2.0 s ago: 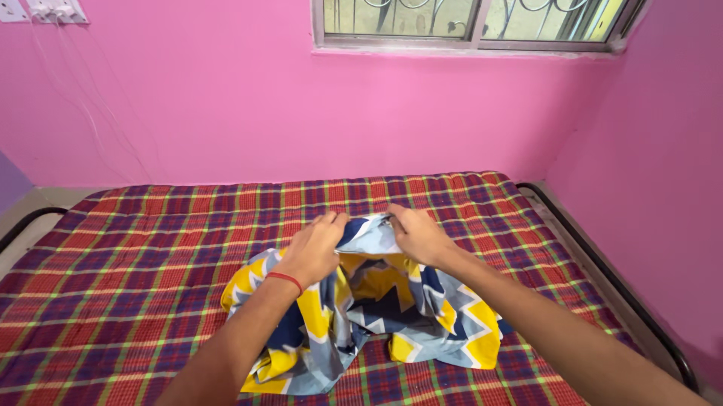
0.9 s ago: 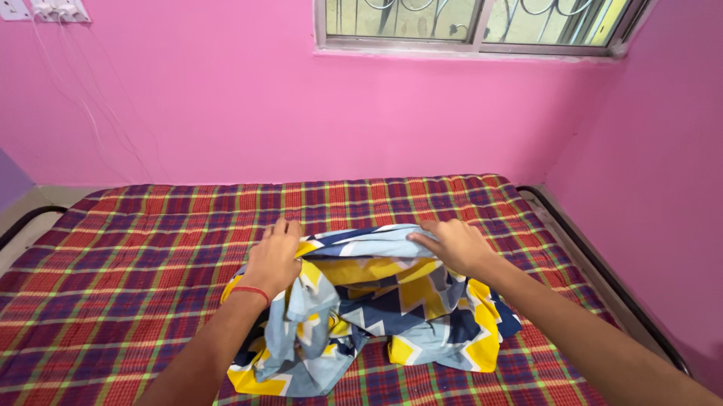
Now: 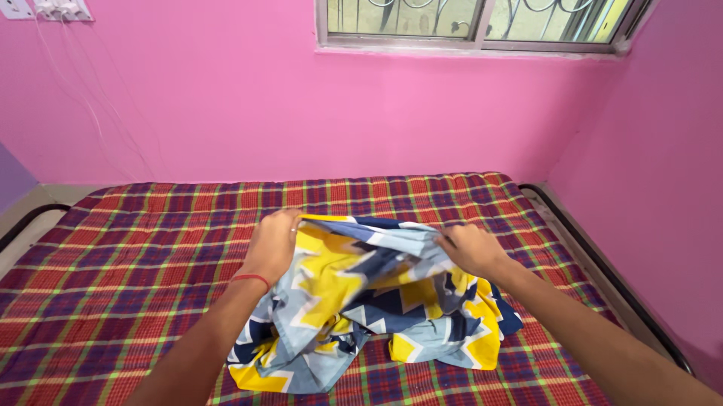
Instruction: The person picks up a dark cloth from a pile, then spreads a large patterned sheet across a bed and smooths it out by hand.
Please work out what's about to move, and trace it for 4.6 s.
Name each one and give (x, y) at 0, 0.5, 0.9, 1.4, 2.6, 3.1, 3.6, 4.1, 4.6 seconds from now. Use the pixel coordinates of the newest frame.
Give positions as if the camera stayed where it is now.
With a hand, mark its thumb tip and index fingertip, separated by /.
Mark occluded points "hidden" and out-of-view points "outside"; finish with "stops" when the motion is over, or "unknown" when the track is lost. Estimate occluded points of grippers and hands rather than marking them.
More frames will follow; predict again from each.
yellow, navy and grey zigzag bedsheet: (366, 298) (360, 308) (355, 305) (351, 308) (363, 382) (348, 359) (361, 322) (379, 318) (369, 317)
left hand: (296, 220)/(299, 215) (370, 226)/(355, 222) (313, 256)/(323, 231) (320, 268)/(308, 262) (374, 333)/(359, 305) (317, 302)/(312, 302) (230, 233)/(228, 236) (424, 276)/(413, 246) (351, 296)/(339, 274)
right hand: (438, 241)/(445, 241) (361, 246)/(362, 241) (371, 242)/(384, 232) (399, 280)/(396, 257) (379, 332)/(370, 309) (435, 341)/(434, 323) (506, 286)/(497, 264) (452, 256)/(444, 244) (483, 302)/(483, 298)

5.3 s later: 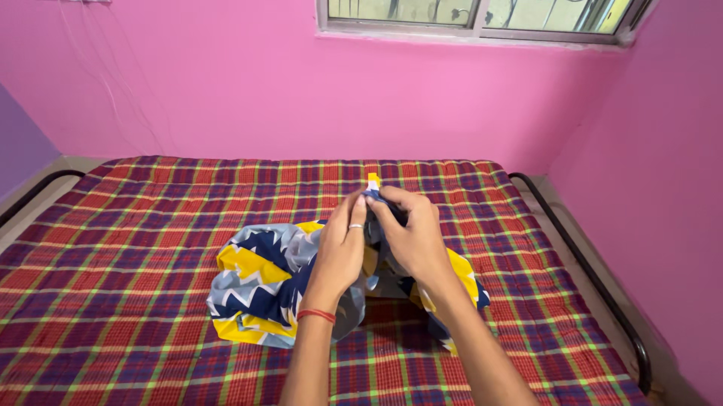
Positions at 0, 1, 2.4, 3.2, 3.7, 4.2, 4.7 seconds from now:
yellow, navy and grey zigzag bedsheet: (345, 273) (340, 259) (343, 260) (347, 267) (342, 264) (339, 250) (345, 255)
left hand: (358, 204)/(364, 191) (323, 178)/(319, 172) (341, 171)/(337, 186) (378, 195)/(362, 197) (345, 176)/(339, 192) (288, 172)/(288, 188) (259, 180)/(264, 202)
right hand: (371, 199)/(370, 195) (430, 224)/(432, 200) (426, 210)/(435, 200) (413, 203)/(415, 194) (427, 213)/(429, 196) (471, 218)/(474, 207) (488, 213)/(491, 208)

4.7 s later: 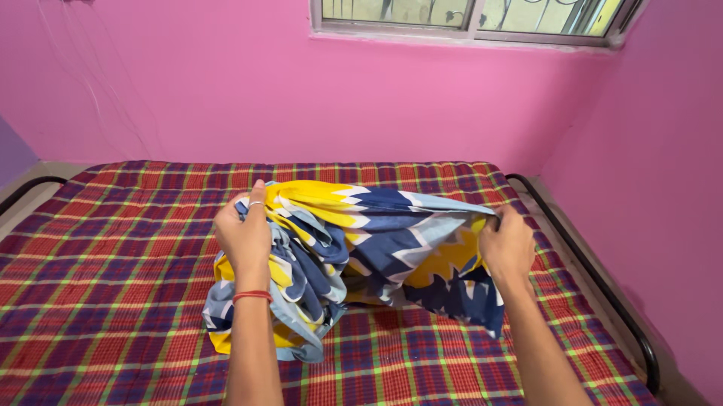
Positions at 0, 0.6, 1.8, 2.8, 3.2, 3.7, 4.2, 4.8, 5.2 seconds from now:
yellow, navy and grey zigzag bedsheet: (348, 262) (339, 272) (341, 305) (289, 328) (279, 291) (291, 288) (300, 298) (296, 319) (287, 309)
left hand: (257, 184)/(262, 208) (353, 186)/(344, 187) (418, 309)/(380, 227) (83, 352)/(91, 329) (136, 289)/(127, 281) (200, 274)/(194, 271) (238, 292)/(212, 291) (244, 326)/(233, 332) (231, 311)/(217, 313)
right hand: (493, 216)/(496, 212) (411, 187)/(414, 189) (422, 243)/(408, 253) (452, 328)/(441, 297) (407, 284)/(402, 256) (390, 275)/(377, 253) (361, 278)/(361, 266) (377, 329)/(388, 299) (367, 323)/(367, 317)

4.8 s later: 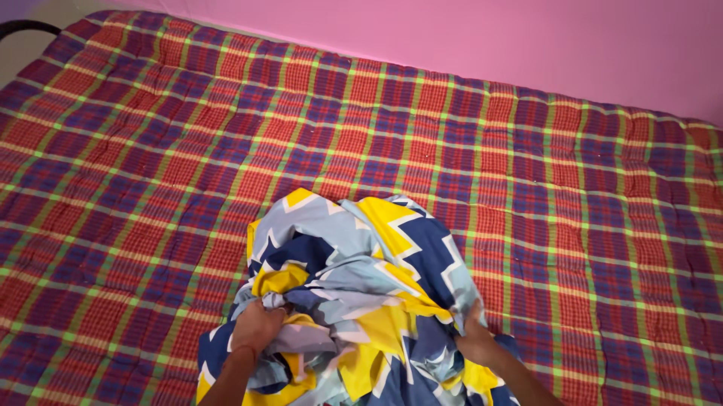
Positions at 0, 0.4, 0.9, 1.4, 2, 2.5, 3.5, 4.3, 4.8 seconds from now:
yellow, navy and grey zigzag bedsheet: (352, 304) (346, 302) (394, 226) hidden hidden outside (618, 405) (515, 387) outside
left hand: (285, 308)/(269, 306) (267, 299)/(249, 292) (151, 66)/(138, 37) unknown
right hand: (459, 341)/(481, 302) (453, 343)/(452, 330) (658, 145)/(665, 122) unknown

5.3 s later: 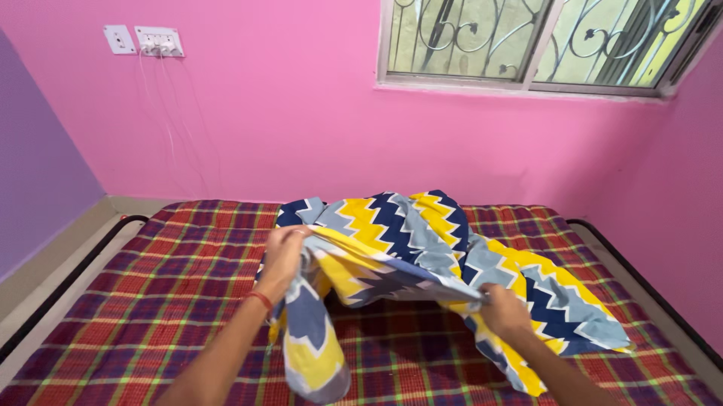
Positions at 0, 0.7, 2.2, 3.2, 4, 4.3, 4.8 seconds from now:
yellow, navy and grey zigzag bedsheet: (420, 276) (418, 282) (428, 277) (425, 271) (401, 271) (406, 279) (418, 278)
left hand: (306, 228)/(314, 234) (395, 288)/(389, 283) (334, 228)/(336, 239) (398, 273)/(396, 282) (417, 224)/(413, 237) (449, 264)/(429, 252) (436, 293)/(429, 288)
right hand: (479, 305)/(476, 293) (415, 286)/(423, 274) (509, 299)/(514, 293) (501, 308)/(502, 288) (490, 261)/(484, 246) (462, 245)/(465, 236) (464, 298)/(468, 282)

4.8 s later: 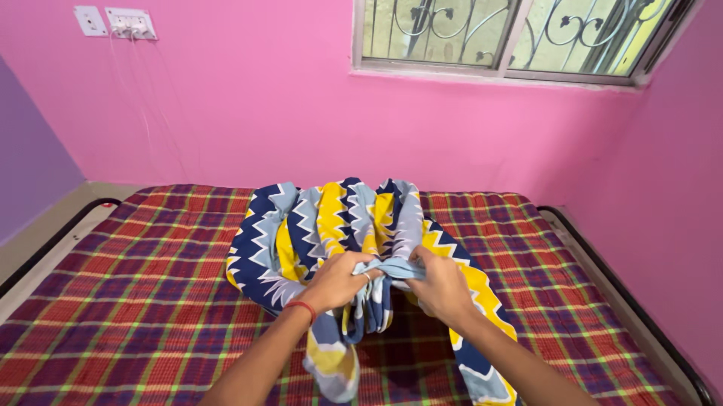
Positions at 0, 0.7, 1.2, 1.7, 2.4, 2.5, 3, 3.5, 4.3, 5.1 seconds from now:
yellow, navy and grey zigzag bedsheet: (364, 262) (366, 282) (386, 295) (379, 318) (340, 342) (327, 349) (238, 361) (161, 332) (130, 319) (62, 359)
left hand: (379, 275)/(376, 271) (319, 293)/(305, 283) (315, 341)/(302, 310) (260, 364)/(254, 321) (117, 403)/(145, 363) outside/(119, 370) outside outside outside outside
right hand: (408, 280)/(413, 265) (519, 291)/(522, 272) (575, 335)/(573, 313) (409, 331)/(416, 322) (214, 374)/(205, 367) (194, 364)/(189, 361) (69, 366)/(66, 360) outside outside outside

